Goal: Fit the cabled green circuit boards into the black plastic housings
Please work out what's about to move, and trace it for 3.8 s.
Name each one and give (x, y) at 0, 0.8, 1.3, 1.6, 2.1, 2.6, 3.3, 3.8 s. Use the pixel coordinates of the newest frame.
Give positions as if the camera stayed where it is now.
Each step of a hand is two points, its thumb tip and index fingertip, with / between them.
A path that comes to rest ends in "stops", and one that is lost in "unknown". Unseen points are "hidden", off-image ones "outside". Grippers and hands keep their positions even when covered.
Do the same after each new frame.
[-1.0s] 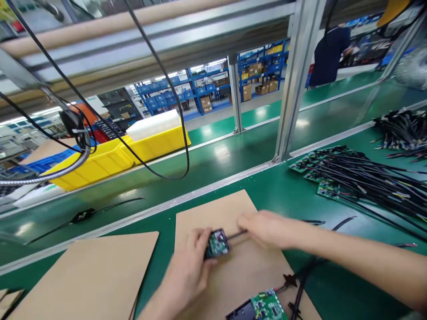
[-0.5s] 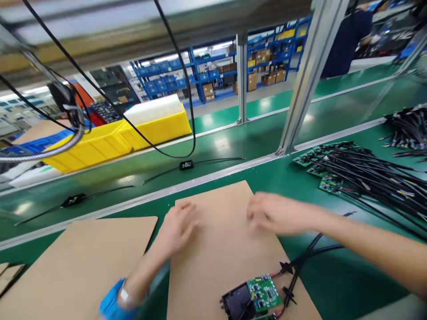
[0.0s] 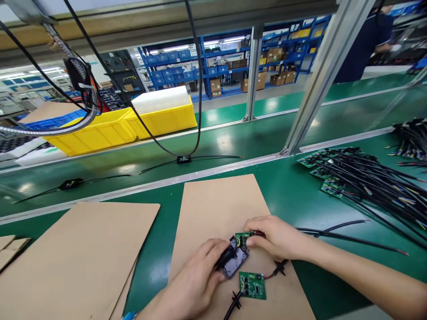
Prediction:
black plastic housing: (233, 259) (219, 256) (223, 247) (222, 247) (223, 249) (224, 248) (224, 245) (227, 247)
cabled green circuit board: (244, 240) (218, 251) (226, 250) (224, 251) (224, 253) (225, 253) (222, 251) (227, 253)
left hand: (215, 272)/(231, 244) (217, 244)/(212, 234) (220, 266)/(222, 238) (221, 266)/(222, 239) (224, 263)/(219, 245) (212, 260)/(205, 270) (205, 256)/(213, 255) (204, 252)/(214, 247)
right hand: (248, 239)/(252, 241) (226, 246)/(218, 245) (232, 239)/(229, 245) (234, 248)/(231, 249) (229, 246)/(228, 247) (230, 245)/(229, 249) (228, 239)/(225, 246) (216, 249)/(217, 241)

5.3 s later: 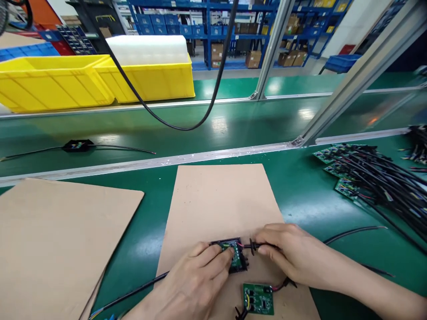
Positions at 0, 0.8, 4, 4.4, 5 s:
black plastic housing: (230, 255) (229, 255) (138, 139) stops
cabled green circuit board: (231, 253) (229, 252) (138, 139) stops
black plastic housing: hidden hidden hidden outside (173, 241)
black plastic housing: hidden hidden hidden outside (226, 235)
black plastic housing: hidden hidden hidden (135, 312) (232, 239)
black plastic housing: hidden hidden hidden outside (219, 277)
left hand: (217, 279)/(233, 263) (224, 286)/(233, 269) unknown
right hand: (268, 246)/(269, 256) (248, 257)/(253, 262) unknown

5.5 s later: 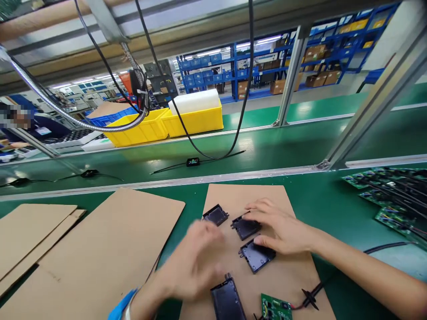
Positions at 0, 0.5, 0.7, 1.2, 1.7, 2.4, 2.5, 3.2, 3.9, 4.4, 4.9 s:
cabled green circuit board: (276, 308) (276, 308) (276, 308) (276, 308) (272, 310) (252, 271) (250, 275) (251, 282) stops
black plastic housing: (216, 216) (216, 216) (216, 216) (234, 196) (245, 201) stops
black plastic housing: (246, 226) (223, 236) (230, 235) (242, 212) (250, 218) stops
black plastic housing: (257, 254) (283, 218) (289, 222) (246, 245) (248, 240) stops
black plastic housing: (228, 300) (261, 231) (266, 234) (254, 277) (261, 274) (252, 279) (250, 277) (251, 283) stops
left hand: (222, 264)/(229, 245) (215, 251)/(218, 256) (225, 242)/(226, 243) (239, 207)/(239, 204) (274, 315)/(265, 281) (248, 291)/(244, 261) (243, 292)/(242, 259) (239, 291)/(241, 260) (229, 281)/(238, 273) (237, 275)/(239, 277) (227, 287)/(234, 273)
right hand: (255, 244)/(243, 222) (272, 219)/(264, 225) (280, 222)/(270, 228) (258, 261)/(254, 264) (296, 309)/(293, 314) (264, 275)/(258, 276) (260, 276)/(261, 279) (255, 274)/(257, 281) (256, 275)/(259, 283) stops

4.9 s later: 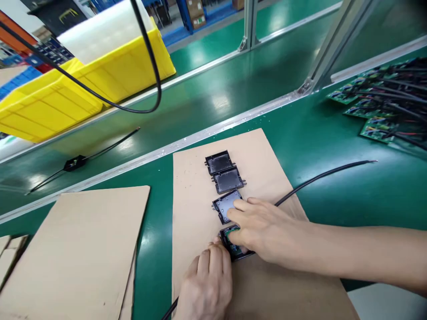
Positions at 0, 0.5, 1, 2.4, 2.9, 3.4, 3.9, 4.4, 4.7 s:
cabled green circuit board: (236, 244) (238, 255) (245, 241) (239, 239) (236, 242) (244, 249) (182, 96) (152, 99) (152, 99)
black plastic housing: (236, 244) (238, 257) (245, 244) (241, 243) (240, 246) (246, 253) (182, 93) (152, 99) (152, 99)
cabled green circuit board: hidden hidden hidden hidden hidden hidden hidden (403, 78) outside
cabled green circuit board: hidden hidden hidden hidden hidden hidden hidden (397, 102) outside
cabled green circuit board: hidden hidden hidden hidden hidden hidden hidden (379, 126) (418, 108)
left hand: (213, 260)/(220, 242) (212, 255)/(223, 247) (243, 263)/(252, 246) (242, 262)/(251, 255) (234, 267)/(254, 246) unknown
right hand: (240, 237)/(246, 246) (224, 232)/(225, 230) (257, 261)/(252, 238) (264, 240)/(266, 246) (267, 237)/(261, 240) (252, 227)/(254, 222) (402, 78)/(387, 79) (380, 113)/(404, 94) outside

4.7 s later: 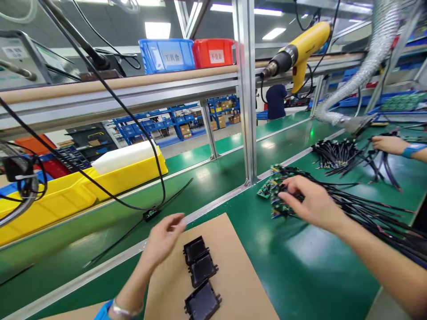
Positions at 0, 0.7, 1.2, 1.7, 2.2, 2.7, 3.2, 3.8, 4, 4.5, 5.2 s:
black plastic housing: (203, 301) (203, 301) (203, 301) (203, 301) (203, 301) (203, 301) (203, 301) (201, 301) (202, 318) outside outside
cabled green circuit board: (277, 178) (216, 267) (188, 222) (227, 304) outside outside outside (202, 318) (196, 314) outside outside
cabled green circuit board: (278, 192) (213, 281) (187, 232) outside outside outside (212, 317) stops
cabled green circuit board: (280, 207) (206, 285) (190, 238) outside outside outside outside stops
left hand: (184, 224)/(182, 216) (235, 293)/(257, 270) (228, 243)/(220, 229) outside outside outside outside outside outside/(191, 311) outside/(197, 308) outside
right hand: (283, 196)/(292, 199) (256, 285)/(230, 227) (242, 243)/(245, 249) outside/(236, 300) outside outside outside outside/(196, 315) (205, 309)/(199, 313) (212, 309)/(208, 314) (213, 300)/(206, 319)

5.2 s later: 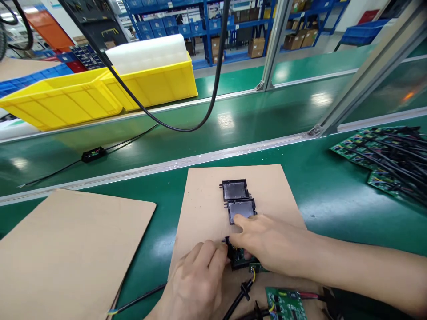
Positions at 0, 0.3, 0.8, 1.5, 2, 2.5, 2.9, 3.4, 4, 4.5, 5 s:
black plastic housing: (240, 254) (240, 253) (239, 252) (248, 249) (245, 248) (243, 245) (244, 244) (245, 242) (243, 242) (244, 241) (247, 243)
cabled green circuit board: (241, 255) (240, 255) (238, 251) (249, 247) (247, 246) (244, 243) (245, 242) (244, 241) (241, 240) (243, 239) (246, 243)
left hand: (214, 258)/(227, 251) (215, 265)/(224, 254) (210, 266)/(222, 248) (242, 281)/(257, 257) (240, 275)/(248, 256) (241, 273)/(248, 263) (249, 276)/(254, 259) (240, 270)/(264, 244) (237, 267)/(254, 245) (238, 267)/(264, 237) (243, 276)/(262, 252)
right hand: (254, 239)/(244, 251) (249, 240)/(245, 250) (245, 243)/(239, 235) (273, 272)/(272, 234) (274, 244)/(282, 255) (269, 246)/(272, 255) (269, 245)/(265, 250) (269, 247)/(268, 251) (272, 247)/(266, 249) (268, 250)/(268, 254) (271, 245)/(272, 249)

